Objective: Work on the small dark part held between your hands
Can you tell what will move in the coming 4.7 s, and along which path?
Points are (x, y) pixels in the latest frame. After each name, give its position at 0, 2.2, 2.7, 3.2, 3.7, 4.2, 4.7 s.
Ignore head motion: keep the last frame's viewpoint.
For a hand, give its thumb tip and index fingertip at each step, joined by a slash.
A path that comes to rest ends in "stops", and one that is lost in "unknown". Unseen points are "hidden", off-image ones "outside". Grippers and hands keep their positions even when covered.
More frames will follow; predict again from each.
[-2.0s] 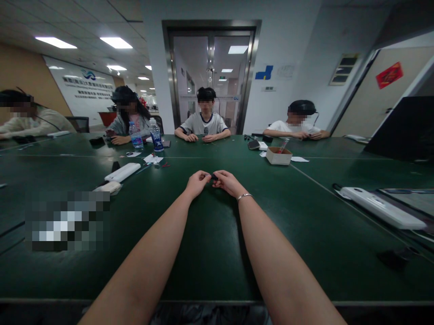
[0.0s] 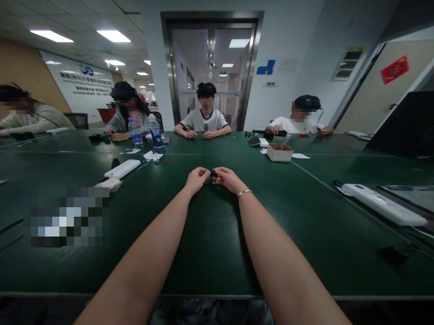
black binder clip: (213, 173) hidden hidden (66, 261) stops
black binder clip: (395, 255) (362, 232) (235, 181) (221, 173) (216, 174) stops
right hand: (214, 170)/(214, 171) (341, 226)/(338, 221) (230, 187)/(229, 184) (216, 175)/(216, 173) (216, 176)/(215, 175) (211, 178)/(211, 177) (213, 176)/(212, 171)

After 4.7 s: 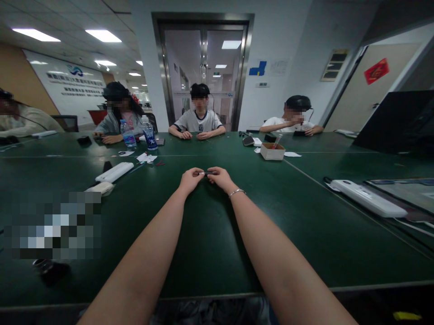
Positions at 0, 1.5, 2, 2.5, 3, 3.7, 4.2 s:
left hand: (204, 175)/(204, 173) (207, 172)/(205, 171) (204, 173)/(205, 172) (206, 173)/(206, 171) (200, 167)/(200, 181) (205, 173)/(205, 171) (204, 171)/(204, 179)
right hand: (207, 177)/(206, 171) (210, 170)/(210, 171) (208, 171)/(209, 171) (210, 167)/(212, 173) (207, 179)/(206, 171) (209, 169)/(210, 172) (209, 173)/(210, 168)

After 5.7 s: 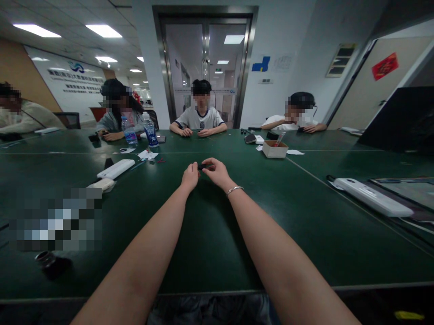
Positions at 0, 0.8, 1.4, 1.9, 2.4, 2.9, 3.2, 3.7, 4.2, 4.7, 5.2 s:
black binder clip: (201, 167) (211, 170) (215, 170) (206, 171) (209, 169) stops
left hand: (196, 162)/(198, 170) (207, 169)/(206, 171) (212, 171)/(211, 171) (203, 166)/(202, 178) (206, 171)/(206, 168) (205, 166)/(203, 176) (205, 169)/(205, 172) (205, 168)/(204, 173) (205, 170)/(205, 169) (206, 168)/(204, 174) (205, 169)/(205, 167)
right hand: (204, 171)/(202, 165) (212, 163)/(210, 168) (215, 162)/(214, 169) (209, 169)/(208, 165) (211, 170)/(210, 166) stops

